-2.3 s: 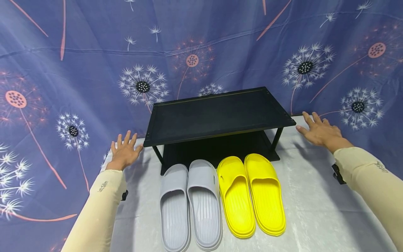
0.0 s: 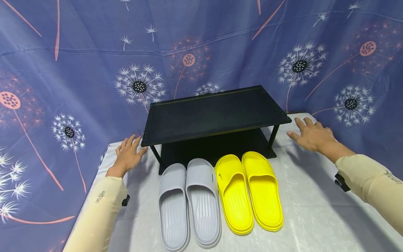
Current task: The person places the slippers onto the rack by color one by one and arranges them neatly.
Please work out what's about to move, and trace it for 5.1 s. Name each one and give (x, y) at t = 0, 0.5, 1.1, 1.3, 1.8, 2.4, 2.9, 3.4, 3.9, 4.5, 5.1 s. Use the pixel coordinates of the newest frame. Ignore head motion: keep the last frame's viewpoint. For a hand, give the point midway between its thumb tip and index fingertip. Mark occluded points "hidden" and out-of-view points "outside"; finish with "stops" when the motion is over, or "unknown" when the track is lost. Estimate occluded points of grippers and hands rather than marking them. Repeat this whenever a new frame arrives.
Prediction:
left hand: (145, 141) (147, 141) (148, 143) (149, 144) (151, 148) (155, 152) (157, 153) (160, 156) (161, 156) stops
right hand: (297, 124) (296, 127) (296, 135) (297, 138) (294, 144) (292, 149) (292, 154) (292, 159) (291, 162) (288, 167) (285, 172)

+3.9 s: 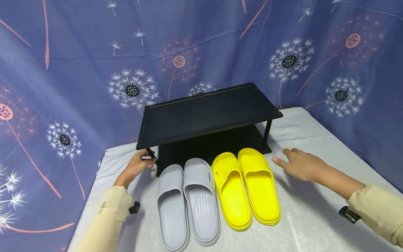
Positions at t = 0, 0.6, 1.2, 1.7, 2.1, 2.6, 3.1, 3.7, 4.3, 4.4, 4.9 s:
right hand: (283, 156) (281, 161) (277, 166) (278, 169) (278, 172) (280, 178) (280, 184) (277, 189) (273, 194) stops

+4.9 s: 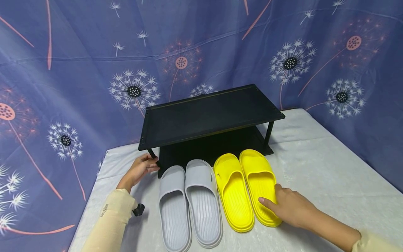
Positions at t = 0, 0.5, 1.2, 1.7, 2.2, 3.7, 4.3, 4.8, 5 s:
right hand: (274, 197) (274, 198) (272, 199) (270, 203) (269, 204) (271, 203) (274, 205) (278, 203) (279, 203)

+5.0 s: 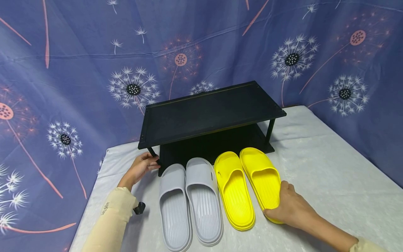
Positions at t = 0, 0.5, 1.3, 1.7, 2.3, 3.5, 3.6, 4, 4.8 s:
yellow slipper: (264, 185) (265, 185) (266, 183) (266, 180) (265, 178) (268, 172) (269, 171) (270, 169) (273, 165)
right hand: (279, 202) (281, 202) (284, 200) (285, 197) (285, 195) (289, 191) (290, 191) (290, 190) (294, 187)

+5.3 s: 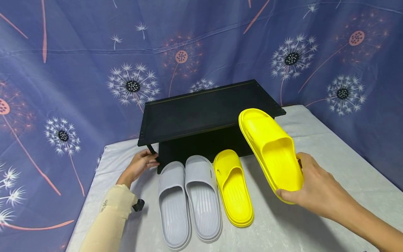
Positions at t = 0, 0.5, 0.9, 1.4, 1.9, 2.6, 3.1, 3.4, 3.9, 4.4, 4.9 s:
yellow slipper: (273, 155) (271, 149) (271, 143) (269, 136) (267, 132) (264, 127) (262, 122) (259, 120) (257, 115) (255, 110) (253, 108)
right hand: (291, 176) (289, 169) (289, 163) (286, 155) (284, 151) (281, 144) (279, 140) (276, 136) (273, 131) (272, 125) (269, 121)

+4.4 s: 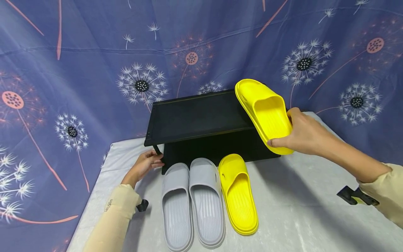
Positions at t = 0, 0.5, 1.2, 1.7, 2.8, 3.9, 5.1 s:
yellow slipper: (266, 115) (263, 114) (260, 110) (257, 108) (254, 108) stops
right hand: (282, 131) (280, 128) (276, 123) (272, 120) (268, 118) stops

